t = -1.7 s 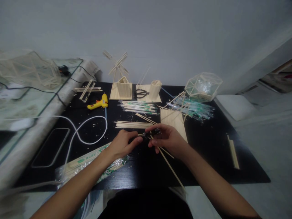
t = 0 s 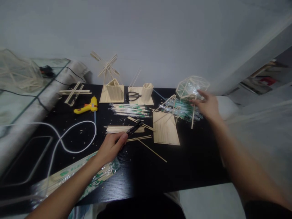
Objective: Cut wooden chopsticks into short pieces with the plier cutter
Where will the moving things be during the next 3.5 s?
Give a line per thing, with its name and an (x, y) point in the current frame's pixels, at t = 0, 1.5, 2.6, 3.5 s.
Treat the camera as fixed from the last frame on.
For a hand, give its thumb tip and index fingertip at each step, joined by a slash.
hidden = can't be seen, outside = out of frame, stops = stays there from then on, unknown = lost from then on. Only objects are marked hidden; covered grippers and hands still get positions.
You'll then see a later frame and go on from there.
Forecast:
black plier cutter: (134, 129) (122, 123) (108, 115) (113, 120)
wooden chopstick: (193, 114) (140, 145) (143, 152) (135, 149)
small bunch of wooden chopsticks: (142, 140) (142, 140) (142, 140) (135, 147)
left hand: (127, 134)/(123, 146) (117, 124)/(123, 140) (113, 124)/(116, 128) (119, 128)/(118, 131)
right hand: (192, 100)/(196, 92) (142, 146)/(141, 146) (145, 134)/(139, 135) (143, 152)/(140, 149)

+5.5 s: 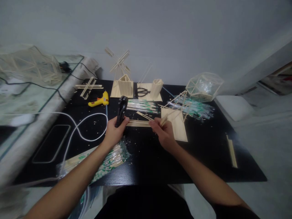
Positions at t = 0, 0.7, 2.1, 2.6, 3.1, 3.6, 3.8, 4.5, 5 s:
black plier cutter: (121, 111) (123, 112) (156, 120) (149, 112) (117, 102) (118, 107) stops
small bunch of wooden chopsticks: (162, 122) (159, 128) (155, 127) (152, 123) (136, 125) (136, 133) (135, 132) (140, 132) (140, 132)
left hand: (128, 118)/(127, 121) (129, 119)/(128, 122) (160, 131)/(160, 129) (157, 124)/(153, 124) (130, 111)/(126, 114) (127, 113)/(124, 118) (127, 113)/(124, 119) (127, 114)/(125, 120) (124, 113)/(123, 117)
right hand: (150, 120)/(158, 131) (148, 118)/(155, 133) (145, 127)/(143, 132) (144, 127)/(142, 131) (138, 128)/(138, 132) (135, 135)/(134, 134) (136, 135)/(136, 132) (147, 124)/(146, 124) (150, 121)/(148, 123)

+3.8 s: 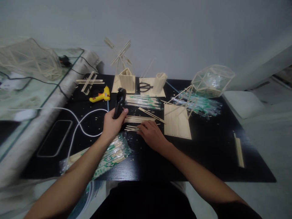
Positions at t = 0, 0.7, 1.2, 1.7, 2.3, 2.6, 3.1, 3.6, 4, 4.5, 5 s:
black plier cutter: (120, 103) (121, 103) (119, 103) (104, 98) (111, 100) (125, 106) (136, 114) (137, 116) stops
small bunch of wooden chopsticks: (137, 128) (146, 129) stops
wooden chopstick: hidden (139, 117) (139, 116) (136, 107) (143, 107) (154, 108) (148, 110) stops
left hand: (128, 109)/(126, 115) (128, 110)/(126, 116) (126, 109)/(124, 113) (117, 103)/(117, 107) (123, 106)/(121, 112) (131, 112)/(128, 121) (137, 120)/(135, 114) (138, 121)/(134, 120) (138, 122)/(134, 119) (139, 121)/(135, 120) (137, 122)/(133, 125)
right hand: (138, 132)/(137, 129) (149, 120)/(149, 120) (152, 117)/(150, 120) (156, 113)/(155, 114) (160, 108)/(159, 106) (171, 103)/(168, 105) (150, 113)/(146, 113) (147, 113)/(149, 120) (147, 113)/(148, 120) stops

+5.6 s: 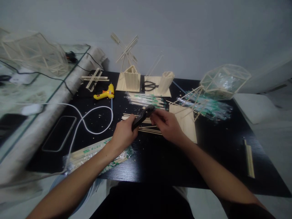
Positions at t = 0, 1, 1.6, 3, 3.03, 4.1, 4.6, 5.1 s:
black plier cutter: (141, 117) (144, 114) (143, 116) (143, 117) (143, 117) (143, 117) (141, 112) (137, 108)
wooden chopstick: (153, 112) (157, 111) (156, 114) (171, 136) (171, 136) (172, 136) (169, 132) (169, 131)
left hand: (136, 124)/(135, 125) (143, 121)/(141, 117) (141, 122)/(140, 122) (142, 121)/(141, 127) (142, 121)/(142, 127) (143, 120)/(141, 128) (139, 117)/(135, 126) (135, 115)/(133, 123)
right hand: (150, 114)/(153, 124) (154, 112)/(153, 117) (152, 114)/(157, 125) (153, 115)/(153, 122) (153, 115)/(152, 122) (152, 114)/(152, 121) (153, 113)/(151, 120) (158, 109)/(155, 107)

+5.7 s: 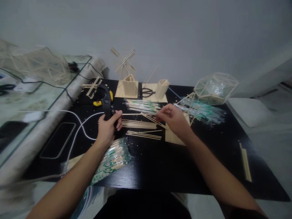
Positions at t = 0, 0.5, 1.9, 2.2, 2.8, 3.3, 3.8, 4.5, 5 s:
black plier cutter: (107, 102) (91, 102) (99, 103) (101, 101) (148, 127) (146, 119) (147, 122) (148, 127) (146, 130)
wooden chopstick: (139, 114) (133, 120) (139, 123) (139, 123) hidden hidden hidden hidden hidden
wooden chopstick: hidden hidden hidden (152, 119) (149, 138) (148, 134) (148, 133) (148, 137) (148, 138)
left hand: (123, 112)/(120, 116) (114, 110)/(109, 118) (120, 112)/(114, 118) (121, 112)/(116, 117) (143, 132)/(144, 132) (149, 128)/(149, 125) (151, 131)/(149, 127) (149, 134)/(149, 131) (148, 135)/(148, 133)
right hand: (156, 113)/(161, 114) (150, 134)/(147, 128) (152, 130)/(151, 133) (160, 125)/(158, 121) (147, 140)/(147, 140) (147, 137)/(146, 139) (147, 138)/(146, 140) (146, 137)/(143, 138) (145, 139)/(144, 140)

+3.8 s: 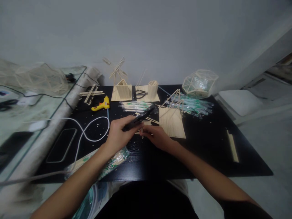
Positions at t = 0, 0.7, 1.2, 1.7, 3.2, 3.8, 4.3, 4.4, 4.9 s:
black plier cutter: (139, 118) (140, 123) (138, 126) (140, 126) (130, 123) (133, 126) stops
left hand: (142, 125)/(141, 123) (141, 128)/(141, 126) (140, 129)/(140, 128) (139, 129)/(142, 127) (125, 132)/(126, 116) (124, 134)/(127, 119) (122, 135)/(126, 120) (122, 136)/(126, 119) (120, 137)/(125, 122)

